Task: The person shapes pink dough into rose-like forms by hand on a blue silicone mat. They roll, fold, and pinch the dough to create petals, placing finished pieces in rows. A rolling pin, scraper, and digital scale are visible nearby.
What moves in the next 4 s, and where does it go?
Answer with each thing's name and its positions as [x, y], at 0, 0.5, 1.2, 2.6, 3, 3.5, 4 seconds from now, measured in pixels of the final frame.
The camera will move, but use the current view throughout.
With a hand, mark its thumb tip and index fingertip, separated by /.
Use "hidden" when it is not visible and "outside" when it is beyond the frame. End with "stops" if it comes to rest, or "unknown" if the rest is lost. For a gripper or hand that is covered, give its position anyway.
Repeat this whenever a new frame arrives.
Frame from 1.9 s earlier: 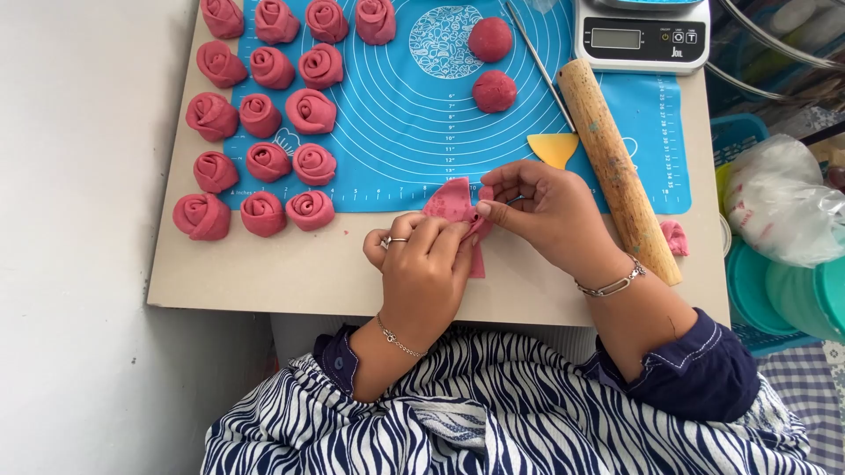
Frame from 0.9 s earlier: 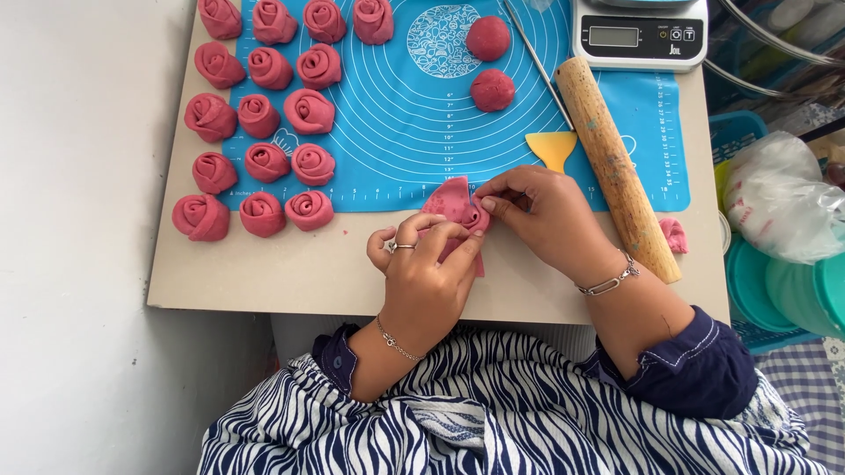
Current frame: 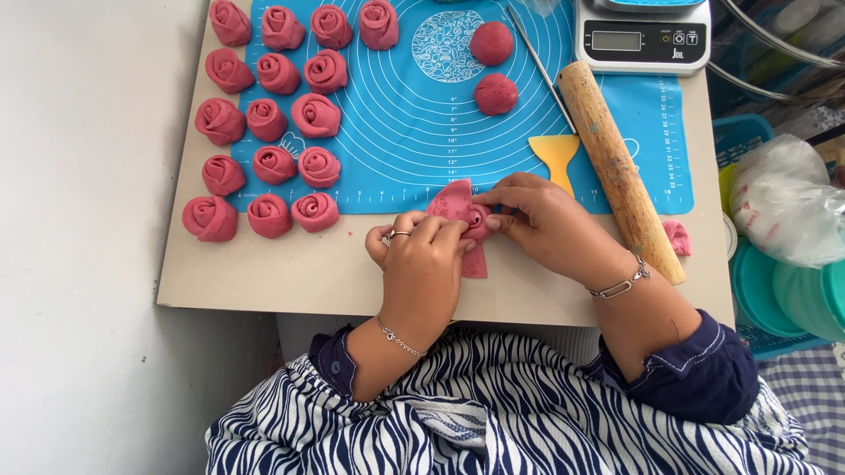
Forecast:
left hand: [470, 239]/[461, 230] [460, 232]/[452, 212] [480, 278]/[446, 214] [426, 249]/[423, 205] [413, 233]/[411, 206] [430, 221]/[431, 202] [440, 215]/[441, 214]
right hand: [485, 215]/[478, 202] [476, 240]/[478, 204] [477, 238]/[480, 203] [492, 176]/[484, 161] [463, 188]/[456, 177] [470, 192]/[469, 190] [466, 197]/[458, 197]

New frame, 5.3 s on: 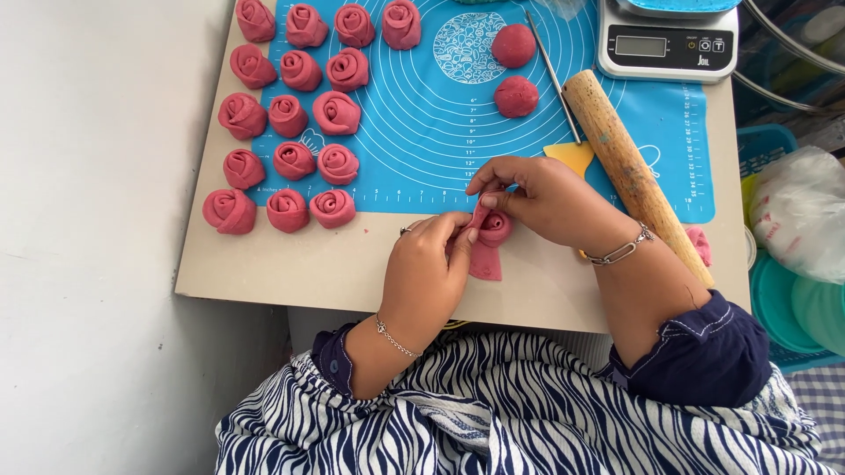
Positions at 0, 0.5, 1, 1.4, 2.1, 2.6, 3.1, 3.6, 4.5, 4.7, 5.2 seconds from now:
left hand: [472, 229]/[471, 221] [479, 242]/[474, 217] [477, 244]/[469, 208] [479, 247]/[472, 208] [489, 257]/[481, 208] [492, 257]/[481, 208] [494, 248]/[474, 193] [488, 237]/[482, 195] [488, 240]/[492, 202] [486, 238]/[489, 202] [451, 242]/[446, 218]
right hand: [485, 197]/[469, 195] [490, 195]/[484, 192] [496, 198]/[489, 194] [499, 199]/[498, 188] [514, 216]/[512, 216] [525, 234]/[526, 234] [496, 272]/[518, 225] [504, 253]/[519, 224] [515, 236]/[518, 232] [517, 232]/[517, 229] [520, 227]/[525, 214]

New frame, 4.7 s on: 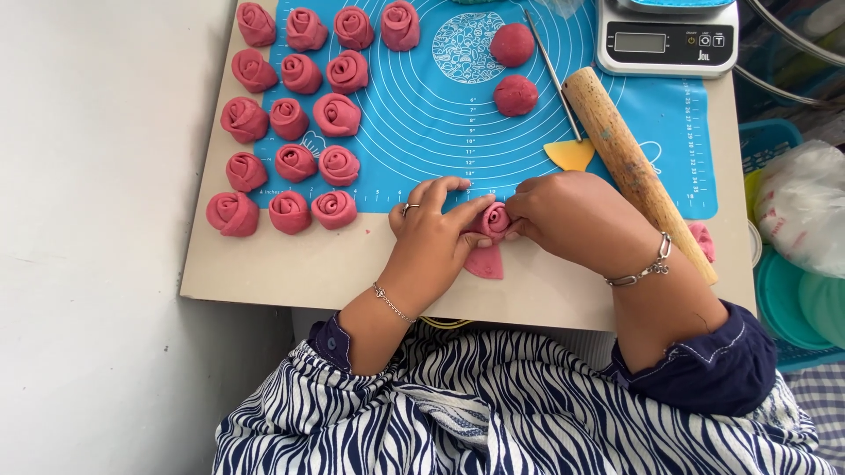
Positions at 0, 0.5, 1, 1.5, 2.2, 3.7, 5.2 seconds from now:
pink dough rose with wrapped petals: [491, 226] [490, 229] [488, 230] [490, 229] [487, 241] [494, 231] [491, 244]
left hand: [487, 237]/[490, 201] [453, 242]/[447, 218] [461, 245]/[447, 234] [453, 239]/[442, 240] [459, 247]/[450, 244] [468, 241]/[463, 242] [449, 242]/[448, 214]
right hand: [518, 231]/[518, 228] [522, 226]/[526, 213] [528, 222]/[522, 209] [539, 216]/[522, 205] [486, 250]/[465, 230] [497, 231]/[495, 218] [454, 311]/[496, 270]

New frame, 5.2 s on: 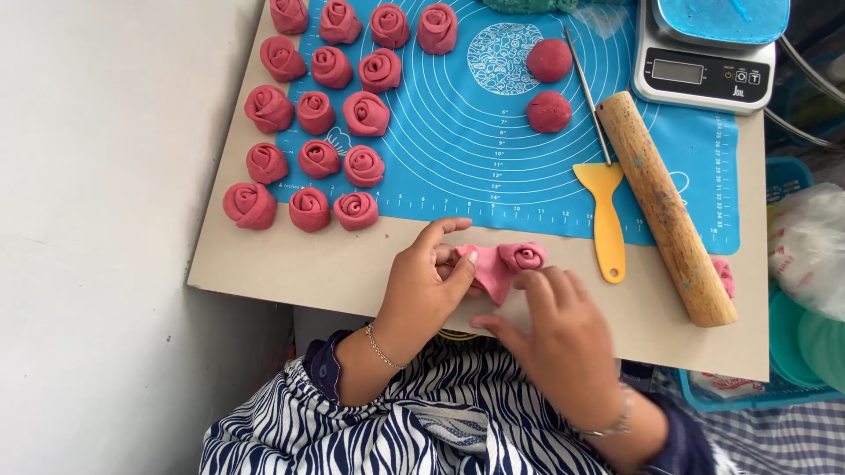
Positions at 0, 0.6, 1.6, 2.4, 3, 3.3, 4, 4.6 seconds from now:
pink dough rose with wrapped petals: [515, 261] [524, 257] [523, 252] [525, 248] [527, 255] [527, 256] [528, 261] [532, 263]
left hand: [473, 255]/[473, 226] [495, 261]/[506, 246] [505, 235]/[508, 232] [488, 259]/[519, 212] [522, 277]/[527, 203] [522, 277]/[519, 198] [522, 279]/[536, 207] [518, 281]/[537, 210]
right hand: [472, 326]/[517, 287] [537, 290]/[535, 280] [537, 278]/[543, 268] [544, 271]/[549, 243] [540, 275]/[549, 223] [546, 270]/[535, 230] [527, 280]/[546, 253] [532, 281]/[552, 261]

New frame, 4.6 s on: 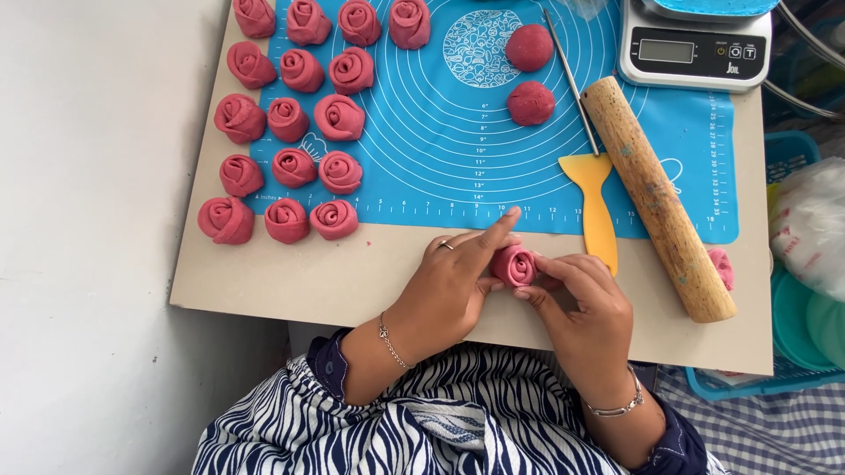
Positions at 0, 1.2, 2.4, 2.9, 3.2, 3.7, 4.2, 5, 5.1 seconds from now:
left hand: [502, 285]/[515, 212] [487, 280]/[520, 223] [510, 271]/[519, 231] [521, 250]/[521, 255] [520, 247]/[519, 252] [510, 264]/[536, 251] [504, 263]/[529, 244] [500, 261]/[523, 239] [500, 263]/[522, 238]
right hand: [516, 284]/[536, 263] [510, 292]/[546, 250] [538, 275]/[554, 252] [548, 260]/[545, 255] [551, 259]/[559, 246] [546, 267]/[541, 256] [549, 264]/[539, 252] [550, 264]/[545, 243] [549, 264]/[544, 243]

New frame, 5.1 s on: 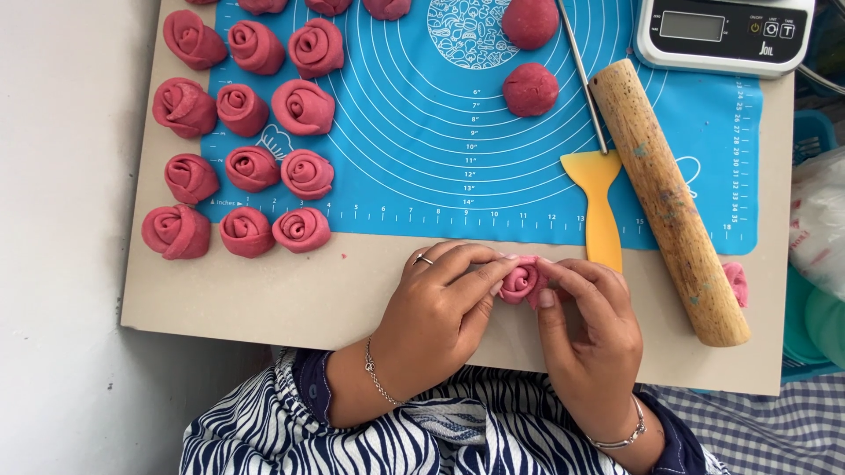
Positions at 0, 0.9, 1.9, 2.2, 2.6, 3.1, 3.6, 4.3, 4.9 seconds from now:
left hand: [491, 287]/[517, 261] [476, 293]/[513, 263] [487, 290]/[511, 263] [484, 289]/[512, 265] [489, 291]/[512, 264] [491, 292]/[513, 263] [496, 293]/[515, 263] [506, 295]/[509, 248] [492, 289]/[516, 250]
right hand: [547, 289]/[542, 264] [543, 290]/[542, 276] [523, 312]/[535, 304] [519, 318]/[527, 314] [512, 318]/[520, 318] [518, 329]/[511, 319] [527, 328]/[512, 313] [526, 314]/[539, 263] [526, 300]/[537, 256]

